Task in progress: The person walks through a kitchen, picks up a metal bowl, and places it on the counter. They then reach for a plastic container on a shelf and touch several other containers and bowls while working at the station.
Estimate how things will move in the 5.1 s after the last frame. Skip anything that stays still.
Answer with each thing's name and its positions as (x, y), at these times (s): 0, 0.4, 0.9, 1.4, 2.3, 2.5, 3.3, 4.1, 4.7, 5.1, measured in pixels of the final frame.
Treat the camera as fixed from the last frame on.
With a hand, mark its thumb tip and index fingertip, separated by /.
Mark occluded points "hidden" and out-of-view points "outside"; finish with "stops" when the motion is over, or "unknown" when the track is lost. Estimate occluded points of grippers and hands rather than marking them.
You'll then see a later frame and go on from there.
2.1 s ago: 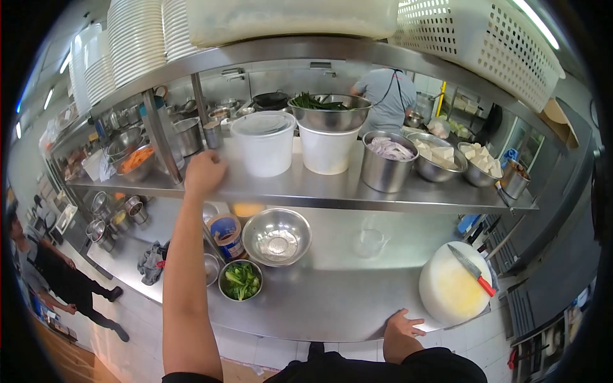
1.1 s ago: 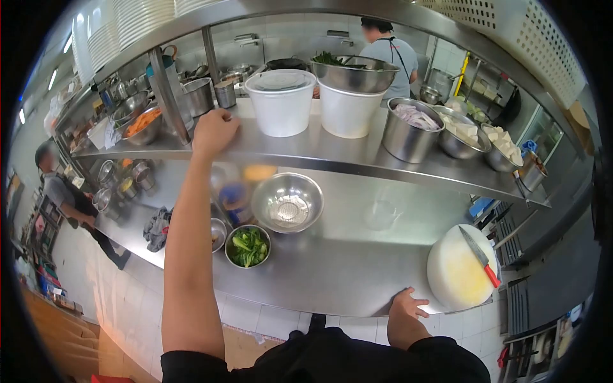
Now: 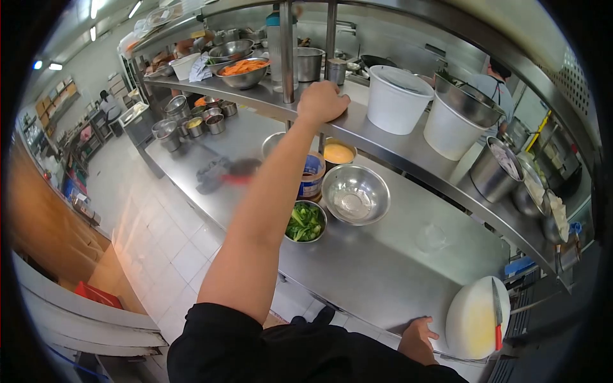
left hand: (345, 98)/(336, 93) (345, 99)/(336, 94) (347, 103)/(335, 87) (350, 91)/(336, 93) (349, 99)/(336, 88) (348, 100)/(336, 92) (347, 100)/(336, 82) (340, 98)/(335, 88) (342, 96)/(337, 95) (343, 101)/(335, 79)

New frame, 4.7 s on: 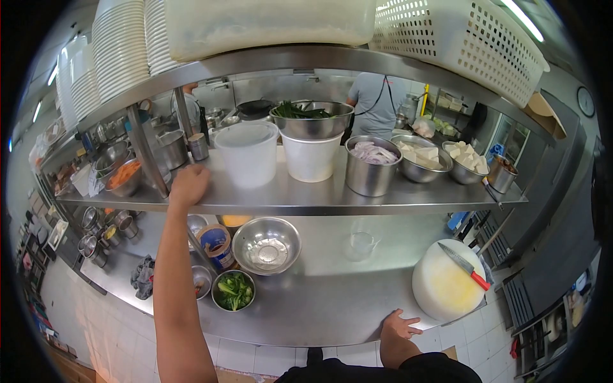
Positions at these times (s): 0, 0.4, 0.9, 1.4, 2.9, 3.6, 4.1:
left hand: (205, 171)/(204, 170) (208, 175)/(197, 156) (204, 173)/(199, 172) (138, 179)/(107, 188) (206, 169)/(195, 170) stops

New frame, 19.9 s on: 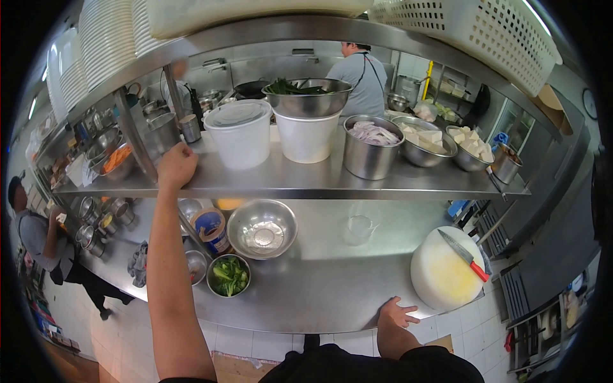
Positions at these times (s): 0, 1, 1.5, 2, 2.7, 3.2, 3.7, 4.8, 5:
right hand: (400, 299)/(419, 309) (400, 300)/(419, 309) (399, 300)/(419, 309) (400, 300)/(419, 309) (399, 301)/(419, 309) (397, 301)/(417, 307) (397, 301)/(417, 306) (399, 304)/(408, 301) (396, 301)/(417, 306)

